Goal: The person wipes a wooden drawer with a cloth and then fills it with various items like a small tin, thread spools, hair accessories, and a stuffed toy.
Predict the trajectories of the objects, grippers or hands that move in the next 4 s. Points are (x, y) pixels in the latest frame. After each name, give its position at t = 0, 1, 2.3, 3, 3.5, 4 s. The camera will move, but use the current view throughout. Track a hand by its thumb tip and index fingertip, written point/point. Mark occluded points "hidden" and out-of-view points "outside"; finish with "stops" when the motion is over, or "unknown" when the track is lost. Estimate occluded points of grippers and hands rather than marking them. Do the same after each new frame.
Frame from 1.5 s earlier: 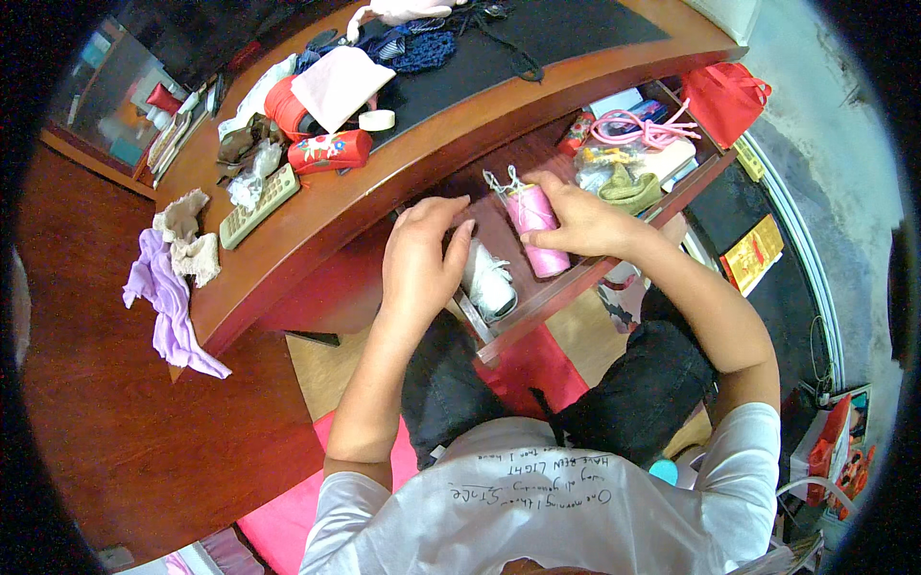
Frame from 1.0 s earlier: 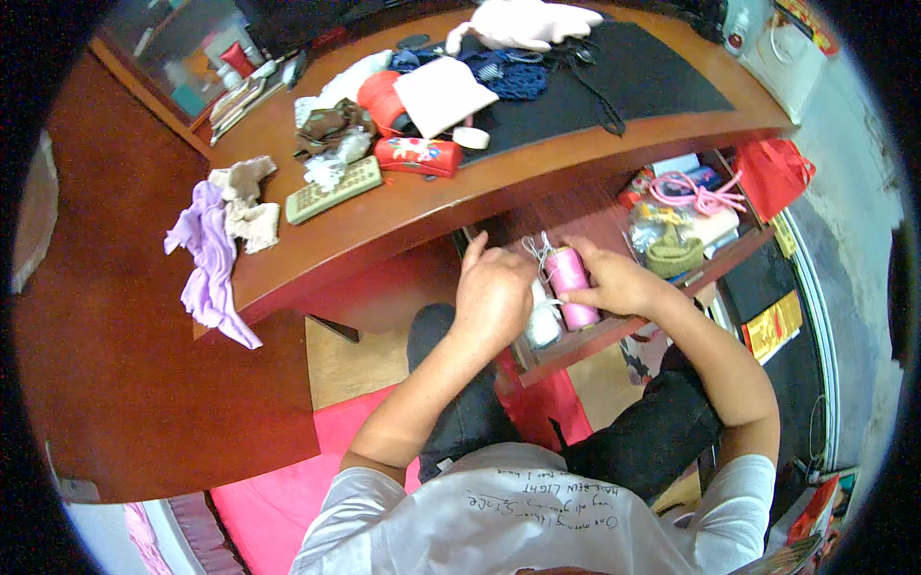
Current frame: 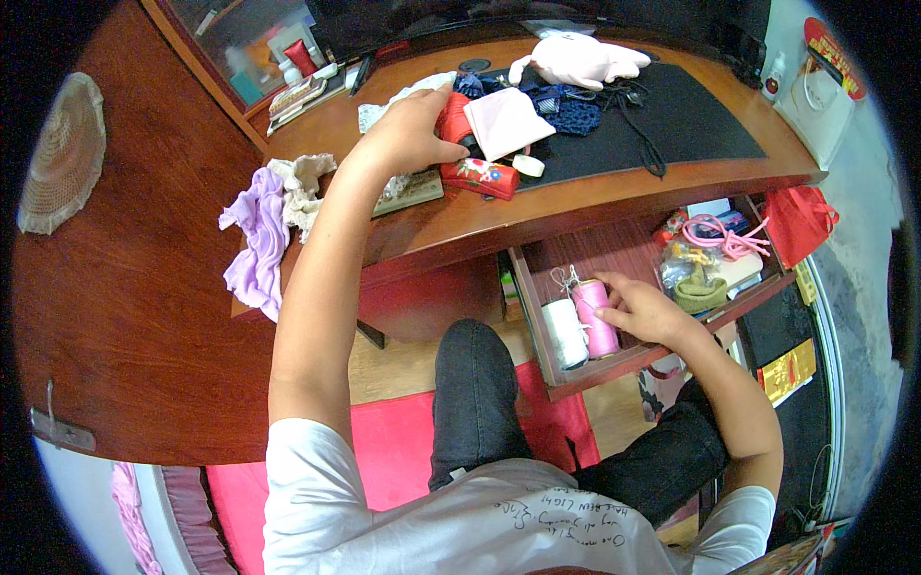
orange-red thread spool: (455, 118) (445, 42) (630, 274) (637, 267) (631, 304) (630, 310)
left hand: (459, 152)/(446, 83) (373, 38)/(442, 26) (597, 317)/(660, 229) (604, 304)/(648, 240) (577, 310)/(588, 287) (582, 315)/(598, 293)
right hand: (603, 314)/(602, 274) (617, 282)/(619, 254) (648, 269)/(636, 271) (632, 279)/(643, 243) (633, 304)/(643, 272) (636, 304)/(645, 271)

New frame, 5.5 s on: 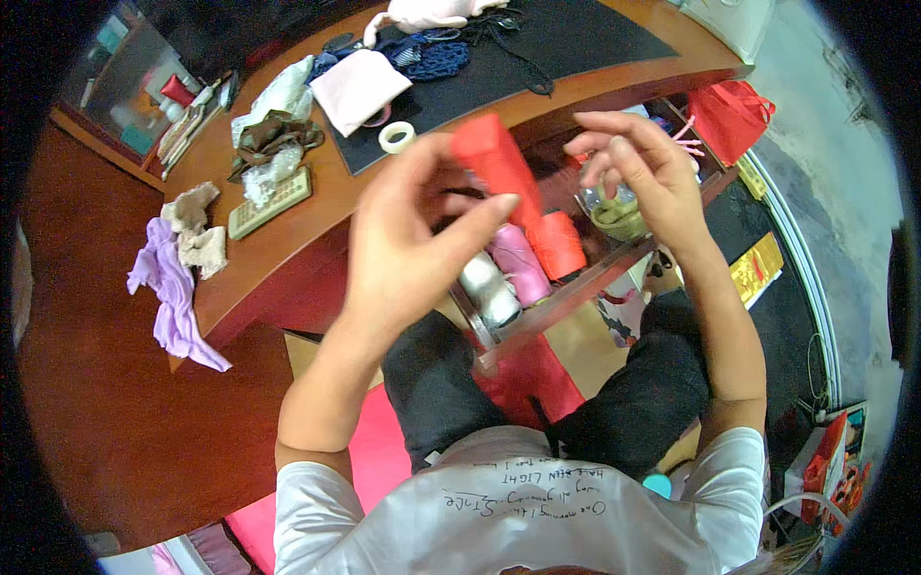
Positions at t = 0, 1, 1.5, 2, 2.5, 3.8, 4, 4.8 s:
red patterned case: (498, 170) (589, 152) (597, 141) stops
pale pink cloth pouch: (358, 88) (358, 88) (358, 88) (372, 83) (424, 23) (499, 63) stops
slim shiny pink thread spool: (377, 115) (377, 115) (377, 115) hidden hidden (367, 93) (351, 72) (324, 157)
left hand: (500, 197)/(481, 150) (519, 255)/(523, 241) (516, 245)/(522, 228) (371, 113)/(356, 80) (415, 56)/(403, 39) (335, 77)/(369, 82) (315, 63)/(381, 67) (277, 148)/(349, 145)
right hand: (605, 150)/(583, 121) (616, 149)/(599, 132) (597, 168)/(579, 155) (598, 171)/(579, 158) (593, 170)/(573, 160) (597, 168)/(579, 159) (594, 167)/(576, 159) (477, 38)/(474, 31)

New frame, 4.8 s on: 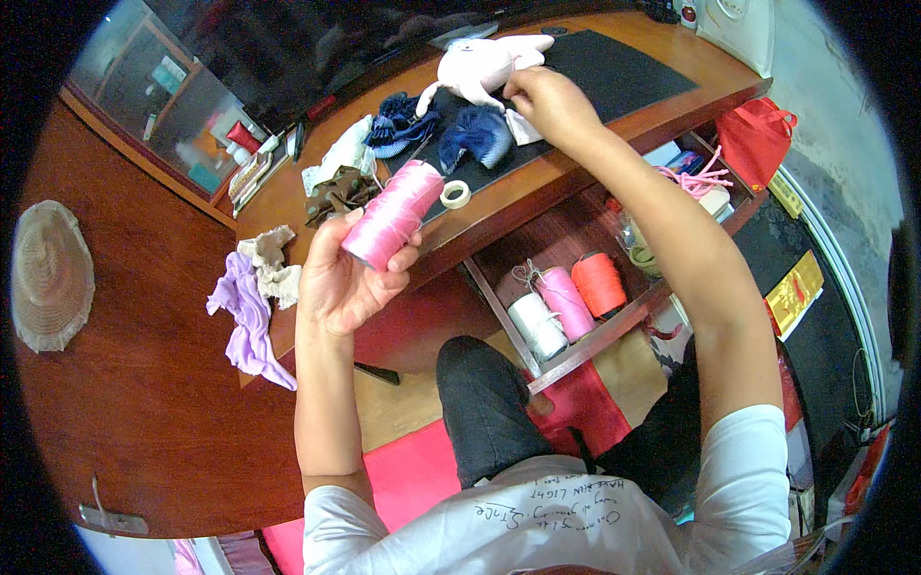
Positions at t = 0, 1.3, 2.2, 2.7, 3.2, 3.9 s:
slim shiny pink thread spool: (393, 214) (627, 260) (626, 270) stops
left hand: (353, 206)/(412, 204) (576, 291)/(583, 270) (585, 302)/(585, 282) (588, 294)/(583, 281) (511, 252)/(518, 231) (388, 133)/(385, 110)
right hand: (514, 98)/(510, 92) (624, 259)/(626, 224) (628, 261)/(624, 223) (630, 244)/(620, 207) (625, 241)/(612, 213) (614, 227)/(604, 205)

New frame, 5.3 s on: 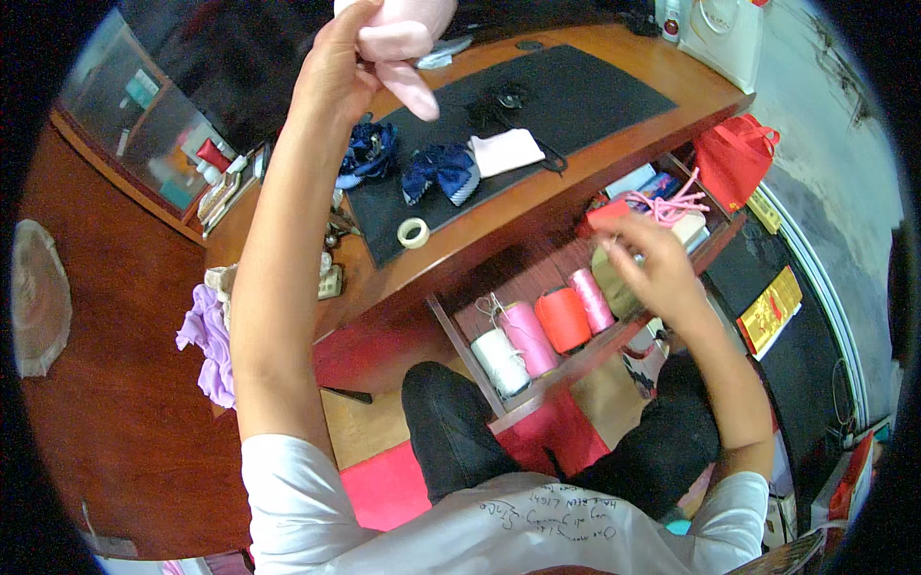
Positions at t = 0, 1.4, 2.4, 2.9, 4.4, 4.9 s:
pale pink plush rabbit: (403, 29) (671, 214) (555, 259) (570, 240) (570, 249) (570, 249)
left hand: (374, 0)/(374, 6) (587, 348)/(595, 337) (525, 264)/(525, 256) (564, 253)/(547, 240) (520, 335)/(521, 325) (525, 339)/(522, 330)
right hand: (612, 244)/(605, 219) (680, 192)/(675, 185) (572, 223)/(560, 229) (581, 230)/(599, 197) (563, 226)/(555, 206) (515, 114)/(497, 62)

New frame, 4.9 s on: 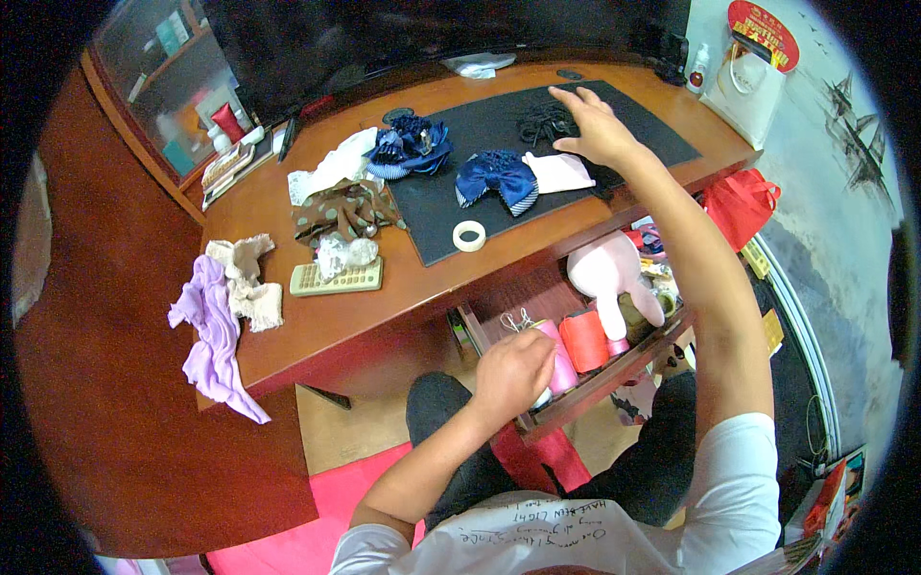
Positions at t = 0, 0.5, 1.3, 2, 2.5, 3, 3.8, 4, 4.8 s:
black cord bundle: (543, 124) (554, 91) (674, 178) (592, 258) (547, 295) (539, 292) stops
left hand: (552, 356)/(550, 347) (552, 358)/(552, 349) (566, 308)/(599, 312) (513, 289)/(528, 286) (535, 285)/(539, 277) (546, 335)/(544, 309) (549, 341)/(552, 321) (488, 344)/(500, 317) (318, 238)/(314, 201)
right hand: (562, 140)/(555, 88) (562, 92)/(567, 81) (704, 195)/(672, 154) (617, 263)/(609, 240) (566, 308)/(555, 282) (585, 255)/(581, 239) (490, 242)/(474, 226) (509, 258)/(493, 244) (534, 302)/(508, 241)

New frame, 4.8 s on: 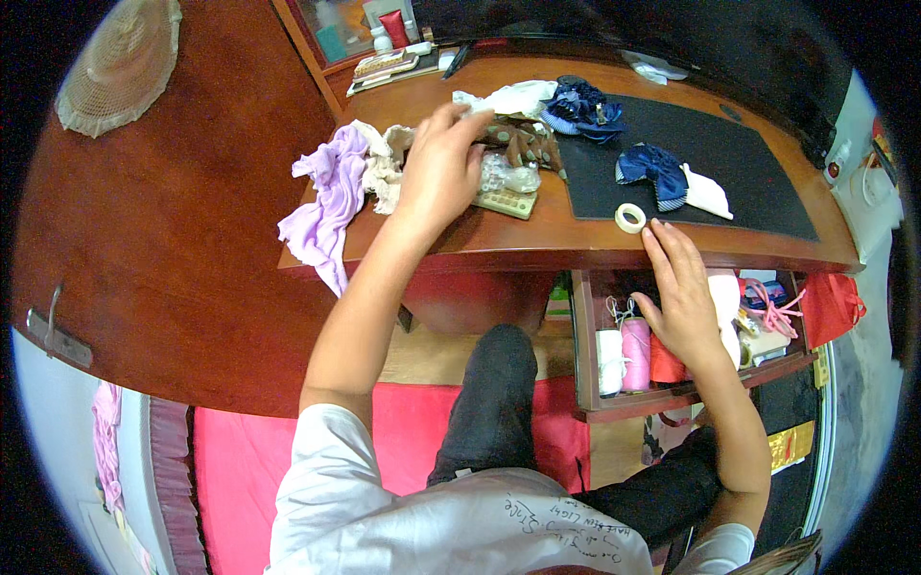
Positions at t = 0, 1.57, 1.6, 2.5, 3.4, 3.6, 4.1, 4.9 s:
brown polka-dot bow: (518, 142) (705, 163) (703, 180) (655, 325) hidden hidden hidden hidden
clear plastic hair accessory: (508, 175) (508, 175) (508, 175) (508, 175) (508, 175) (508, 175) (544, 135) (645, 283)
left hand: (480, 153)/(490, 119) (655, 115)/(674, 121) (659, 140)/(675, 149) (664, 330)/(673, 330) (576, 283)/(594, 261) (508, 187)/(512, 152) (545, 163)/(539, 139) (614, 334)/(641, 315)
right hand: (645, 297)/(650, 230) (744, 185)/(720, 178) (745, 194)/(721, 190) (659, 340)/(665, 318) (661, 293)/(653, 280) (674, 310)/(666, 294) (679, 313)/(674, 288) (672, 305)/(677, 274)

